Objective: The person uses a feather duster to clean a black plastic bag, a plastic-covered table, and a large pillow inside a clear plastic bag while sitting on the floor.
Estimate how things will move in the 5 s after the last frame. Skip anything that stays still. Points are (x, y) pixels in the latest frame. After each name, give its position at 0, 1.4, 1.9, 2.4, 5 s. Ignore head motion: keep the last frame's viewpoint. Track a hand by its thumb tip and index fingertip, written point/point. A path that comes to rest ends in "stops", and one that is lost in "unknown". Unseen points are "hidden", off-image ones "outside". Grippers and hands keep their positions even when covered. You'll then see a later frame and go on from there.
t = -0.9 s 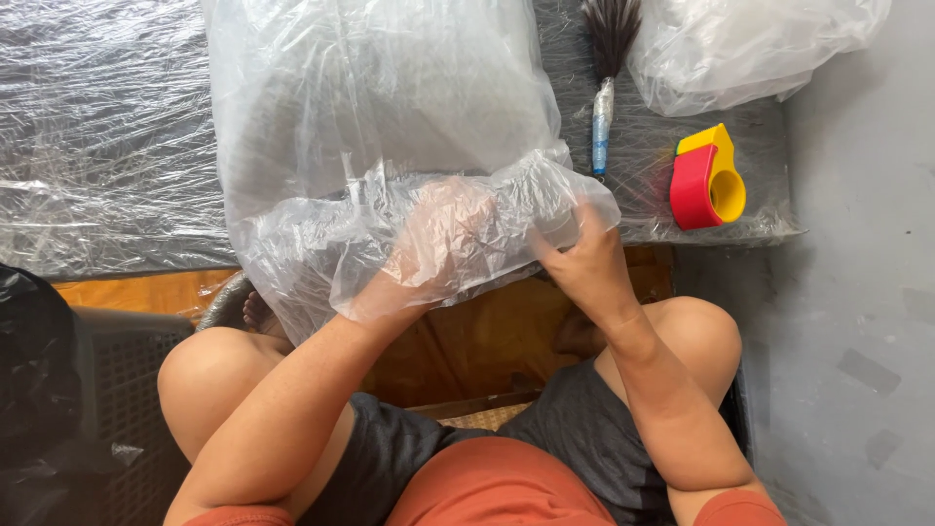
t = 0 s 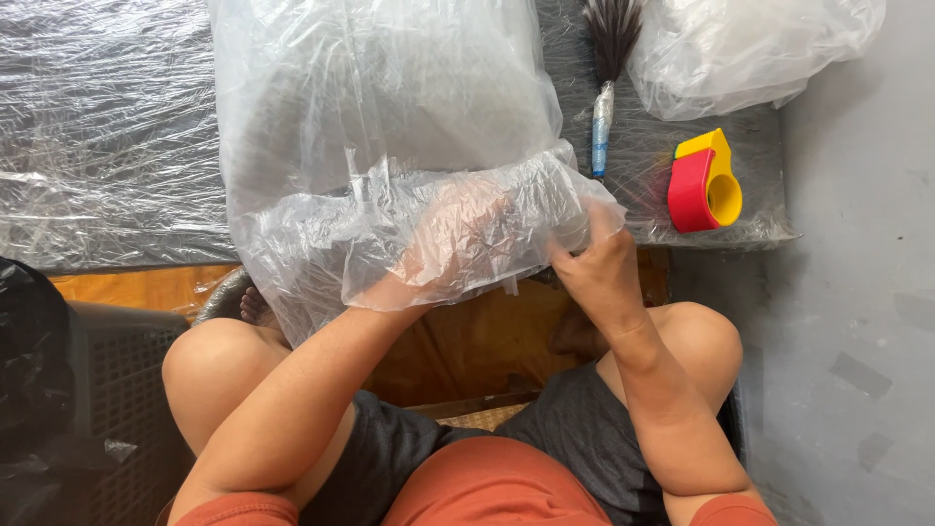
left hand: (509, 234)/(508, 195) (491, 233)/(508, 202) (505, 273)/(492, 230) (489, 244)/(493, 219) (498, 229)/(514, 232)
right hand: (542, 232)/(569, 209) (545, 268)/(551, 233) (550, 251)/(556, 220) (544, 251)/(550, 224) (528, 232)/(555, 227)

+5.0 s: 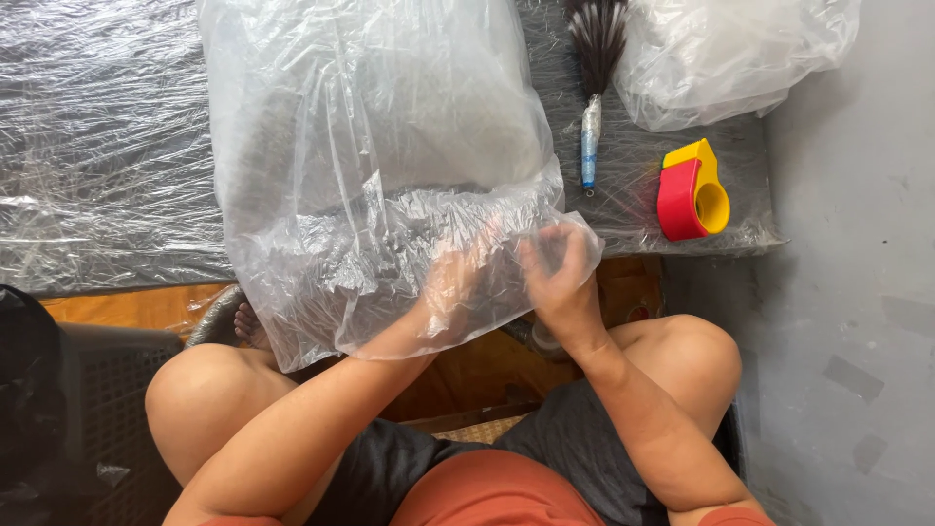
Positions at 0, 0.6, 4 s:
left hand: (490, 240)/(506, 242) (496, 259)/(498, 235) (525, 277)/(501, 245)
right hand: (519, 244)/(546, 238) (520, 275)/(549, 223) (538, 174)/(570, 168)

